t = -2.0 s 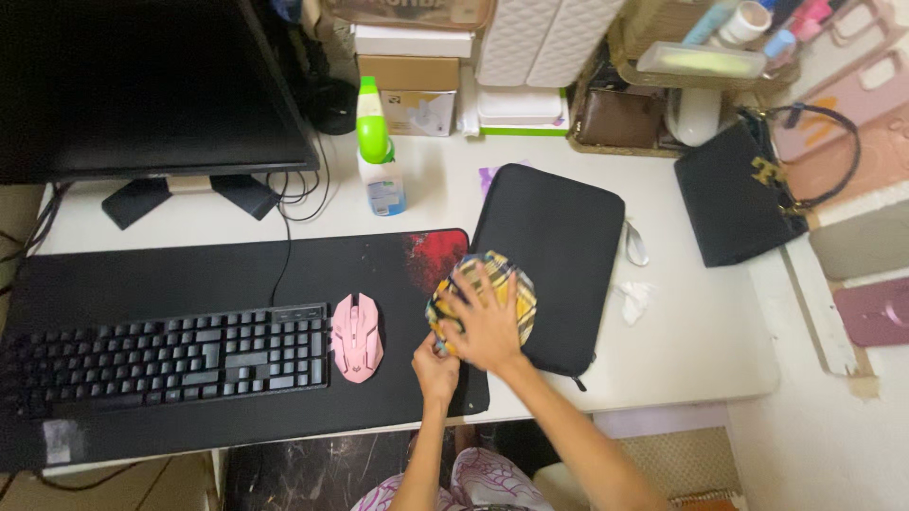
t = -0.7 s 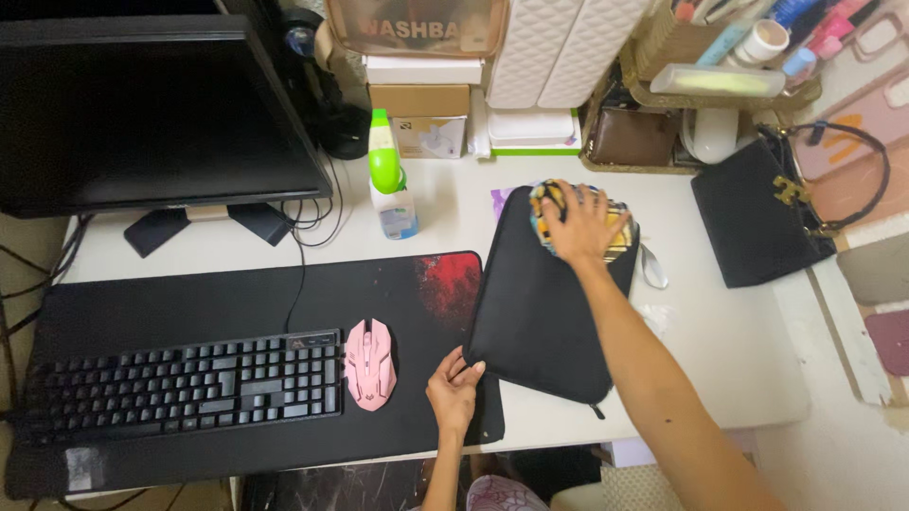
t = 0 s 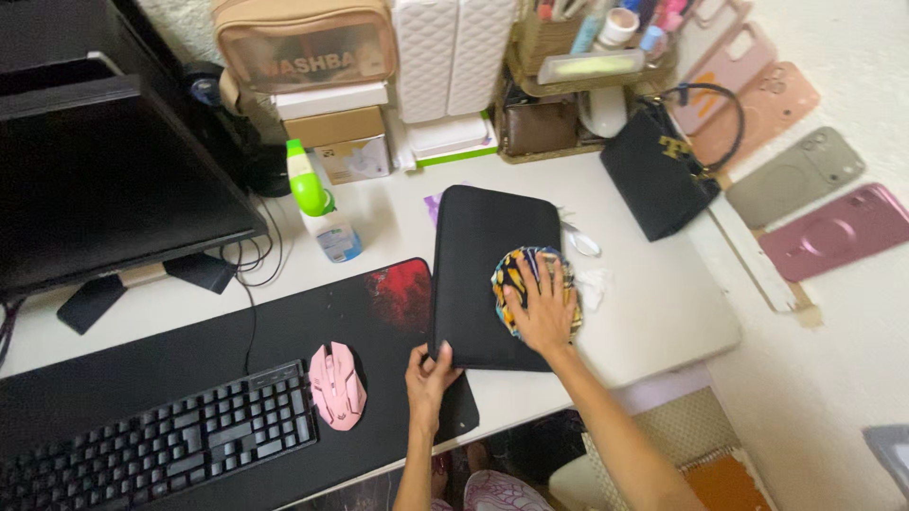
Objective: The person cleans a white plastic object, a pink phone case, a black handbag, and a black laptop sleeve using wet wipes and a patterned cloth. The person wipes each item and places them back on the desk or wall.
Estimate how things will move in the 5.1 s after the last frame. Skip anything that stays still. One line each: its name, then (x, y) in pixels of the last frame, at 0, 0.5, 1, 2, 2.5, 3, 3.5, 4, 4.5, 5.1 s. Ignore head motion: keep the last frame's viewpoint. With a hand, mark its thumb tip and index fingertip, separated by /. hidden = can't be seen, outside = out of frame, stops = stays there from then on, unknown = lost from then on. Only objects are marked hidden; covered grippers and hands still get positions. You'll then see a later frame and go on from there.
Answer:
black laptop sleeve: (496, 278) (514, 274) (565, 260) (618, 268) (523, 297) (473, 305) (466, 313) (476, 306) stops
round yellow and black patterned cloth: (535, 294) (549, 334) (579, 340) (742, 326) (643, 240) (539, 243) (506, 265) (417, 329) (482, 269) (501, 264)
left hand: (445, 348)/(442, 346) (482, 326)/(463, 339) (583, 318)/(543, 285) (479, 261)/(475, 263) (410, 281)/(418, 281) (385, 312)/(396, 305) (371, 341)/(388, 340) (376, 354)/(387, 336) (376, 344)/(399, 342) (382, 344)/(405, 337)
right hand: (506, 291)/(521, 258) (524, 330)/(540, 297) (536, 373)/(596, 310) (725, 304)/(708, 291) (618, 253)/(608, 246) (528, 235)/(544, 227) (479, 266)/(499, 235) (386, 358)/(388, 313) (452, 276)/(453, 245) (470, 260)/(486, 227)

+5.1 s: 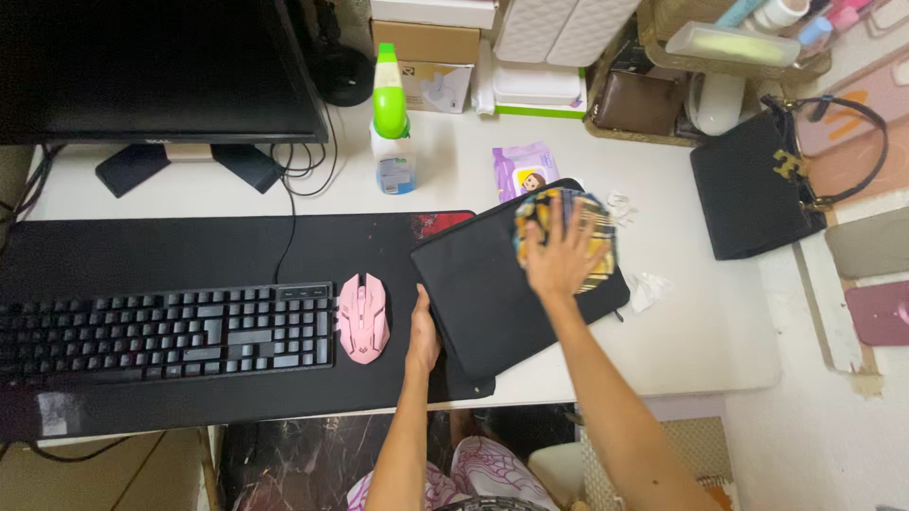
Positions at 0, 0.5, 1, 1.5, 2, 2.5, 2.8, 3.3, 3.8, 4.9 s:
round yellow and black patterned cloth: (564, 238) (454, 271) (519, 228) (564, 218) (474, 263) (497, 259) (504, 258) (447, 286) (506, 265) (476, 316)
right hand: (533, 225)/(560, 196) (416, 289)/(418, 250) (484, 226)/(492, 194) (533, 202)/(559, 179) (423, 286)/(448, 237) (522, 231)/(525, 221) (492, 234)/(511, 202) (403, 285)/(407, 242) (463, 282)/(469, 234) (435, 314)/(438, 275)

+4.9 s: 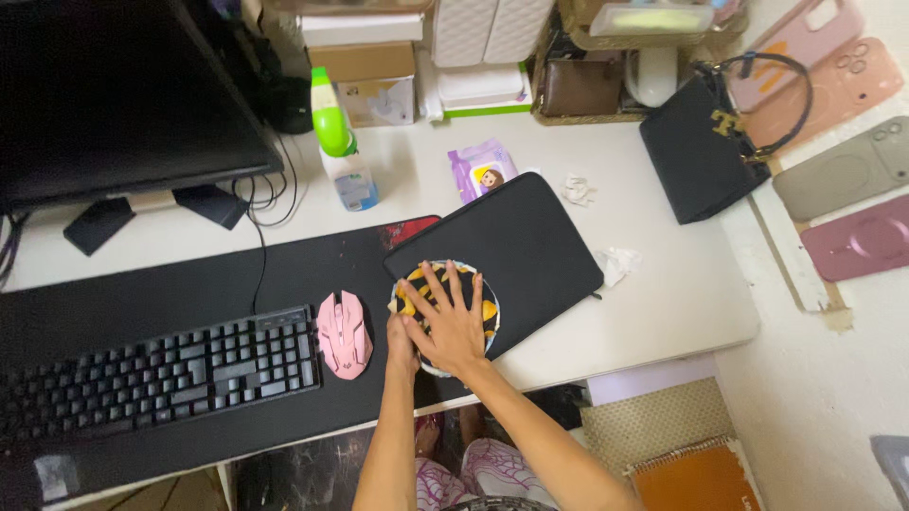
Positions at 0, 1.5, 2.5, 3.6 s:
black laptop sleeve: (494, 273) (665, 316) (670, 305) (670, 305)
round yellow and black patterned cloth: (445, 315) (723, 365) (699, 319) (699, 319)
left hand: (402, 303)/(416, 287) (659, 228)/(620, 229) (311, 161)/(347, 126) (197, 231)/(223, 183)
right hand: (406, 320)/(402, 281) (724, 323)/(757, 328) (533, 162)/(483, 136) (383, 201)/(339, 180)

